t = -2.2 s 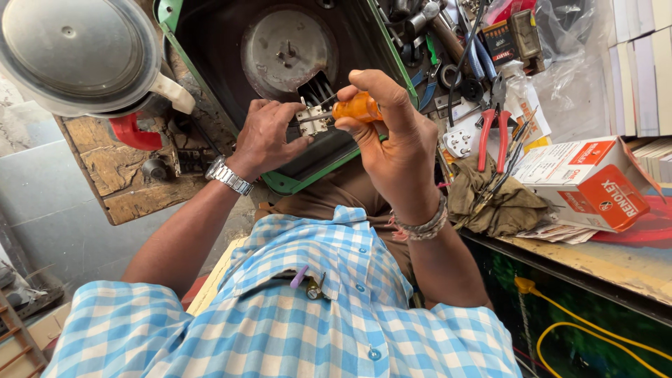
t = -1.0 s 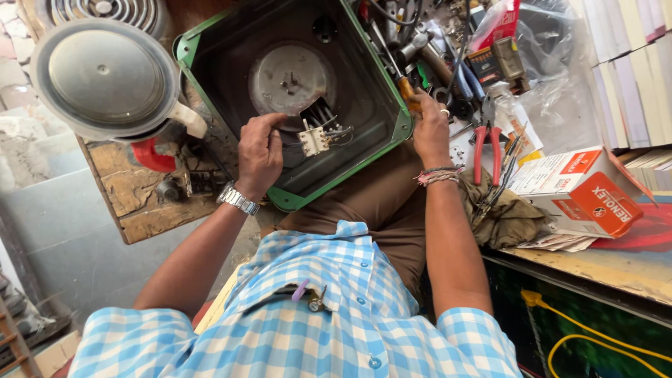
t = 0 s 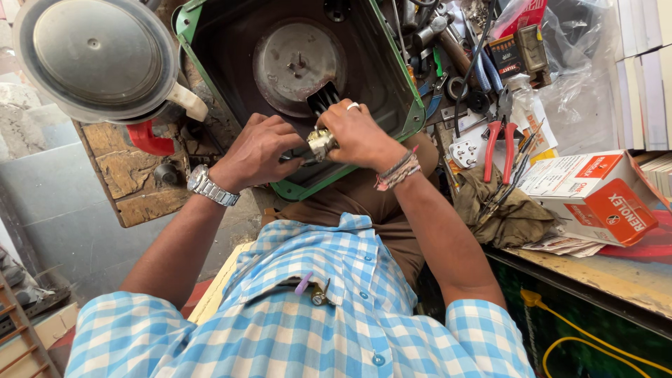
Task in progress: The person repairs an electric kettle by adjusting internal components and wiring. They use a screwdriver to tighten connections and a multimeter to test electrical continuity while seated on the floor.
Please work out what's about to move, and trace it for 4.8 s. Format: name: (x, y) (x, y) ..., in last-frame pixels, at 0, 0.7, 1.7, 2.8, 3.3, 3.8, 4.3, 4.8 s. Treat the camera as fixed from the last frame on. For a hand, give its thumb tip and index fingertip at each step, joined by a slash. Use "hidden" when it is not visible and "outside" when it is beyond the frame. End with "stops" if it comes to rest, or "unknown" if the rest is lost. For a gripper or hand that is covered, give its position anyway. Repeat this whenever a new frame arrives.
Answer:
white rotary switch with brass contacts: (320, 144) (327, 149) (329, 151) (325, 156) stops
left hand: (299, 164)/(299, 148) (321, 142)/(332, 144) (325, 178)/(334, 144) (321, 161)/(317, 146) (325, 166)/(322, 148) (321, 196)/(316, 141) (320, 194)/(310, 164) (326, 190)/(322, 144)
right hand: (329, 153)/(322, 127) (330, 162)/(329, 134) (361, 136)/(361, 123) (359, 139)/(361, 128) (358, 138)/(359, 125) (358, 135)/(358, 127) (357, 133)/(357, 128) (321, 92)/(312, 83)

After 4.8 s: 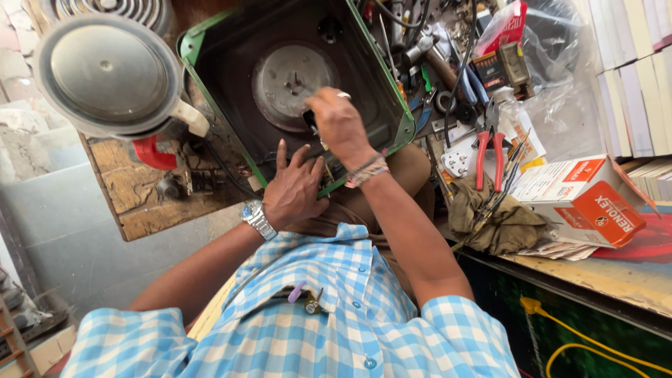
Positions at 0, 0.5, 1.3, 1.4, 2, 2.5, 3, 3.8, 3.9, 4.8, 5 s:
white rotary switch with brass contacts: (326, 173) (319, 183) (311, 181) (310, 180) (310, 182) (314, 179) (321, 180) (320, 179) (320, 179) (312, 177) (313, 177)
wooden-handled soldering iron: hidden outside outside outside outside outside outside (399, 5) (408, 22) (432, 124) (431, 125)
left hand: (324, 202)/(319, 157) (318, 204)/(315, 161) (308, 205)/(307, 160) (307, 205)/(306, 160) (307, 206)/(305, 162) (310, 205)/(310, 162) (316, 206)/(315, 163) (315, 203)/(315, 160) (314, 203)/(314, 161) (309, 200)/(310, 159) (309, 200)/(310, 158)
right hand: (317, 108)/(308, 100) (288, 108)/(288, 105) (419, 96)/(420, 91) (410, 106)/(409, 103) (403, 109)/(396, 107) outside (391, 7)/outside (389, 31)/outside (397, 41)/(420, 10) (422, 137)/(439, 121) (421, 136)/(439, 120)

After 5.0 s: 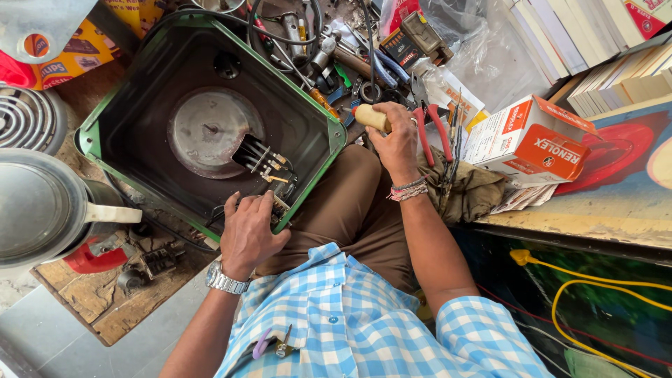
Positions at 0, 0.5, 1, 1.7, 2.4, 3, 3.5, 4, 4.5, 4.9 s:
wooden-handled soldering iron: (370, 117) (370, 117) (366, 119) (367, 119) (382, 105) (347, 34) (346, 17) stops
right hand: (368, 128)/(377, 107) (368, 128)/(377, 108) (366, 130)/(373, 110) (367, 130)/(374, 110) (378, 117)/(398, 103) (352, 28)/outside (362, 150)/(370, 134) (345, 99)/(340, 96) (332, 102)/(329, 103) (330, 97)/(332, 92)

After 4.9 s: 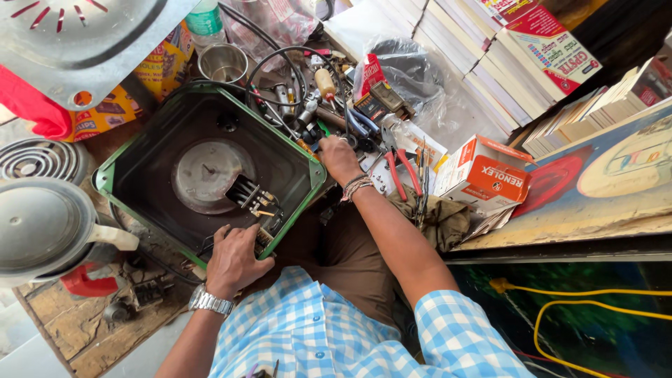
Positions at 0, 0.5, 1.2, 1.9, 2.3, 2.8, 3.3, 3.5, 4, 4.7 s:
white rotary switch with brass contacts: (262, 237) (263, 234) (259, 237) (253, 243) (248, 232) (261, 234) (261, 238) (258, 238) (264, 238) (276, 239)
left hand: (271, 260)/(257, 226) (270, 259)/(258, 225) (254, 240)/(259, 222) (244, 255)/(262, 226) (236, 242)/(260, 217) (252, 247)/(269, 219) (247, 251)/(271, 223) (248, 249)/(271, 224) (252, 251)/(275, 223) (261, 253)/(284, 225)
right hand: (315, 147)/(317, 143) (312, 213)/(311, 207) (284, 249)/(282, 245) (266, 204)/(264, 200) (273, 198)/(271, 194) (271, 198)/(271, 195) (297, 236)/(295, 232) (286, 243)/(283, 239) (287, 240)/(286, 235) (301, 244)/(301, 240)

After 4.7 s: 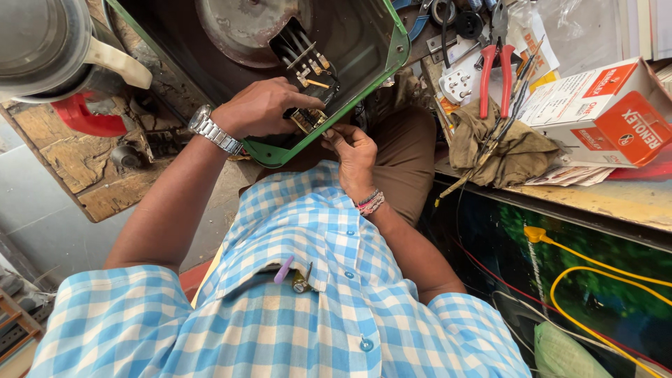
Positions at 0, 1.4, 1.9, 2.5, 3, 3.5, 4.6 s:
white rotary switch with brass contacts: (308, 119) (322, 124) (307, 121) (277, 109) (278, 110) (270, 107) (256, 103)
left hand: (288, 129)/(321, 104) (305, 133)/(329, 105) (291, 131)/(319, 94) (279, 142)/(270, 91) (279, 137)/(275, 90) (273, 136)/(270, 84) (256, 133)/(258, 81)
right hand: (332, 131)/(332, 126) (351, 140)/(349, 134) (330, 137)/(331, 134) (296, 123)/(297, 122) (298, 123)/(299, 120) (295, 130)/(294, 127) (278, 121)/(277, 115)

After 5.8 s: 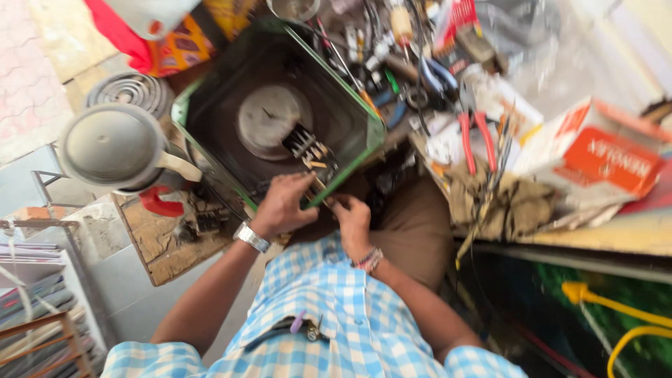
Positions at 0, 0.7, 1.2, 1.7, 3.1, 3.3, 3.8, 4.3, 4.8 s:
white rotary switch with brass contacts: (315, 189) (331, 182) stops
left hand: (314, 212)/(313, 173) (330, 208)/(328, 170) stops
right hand: (328, 198)/(329, 197) (345, 188)/(341, 192) stops

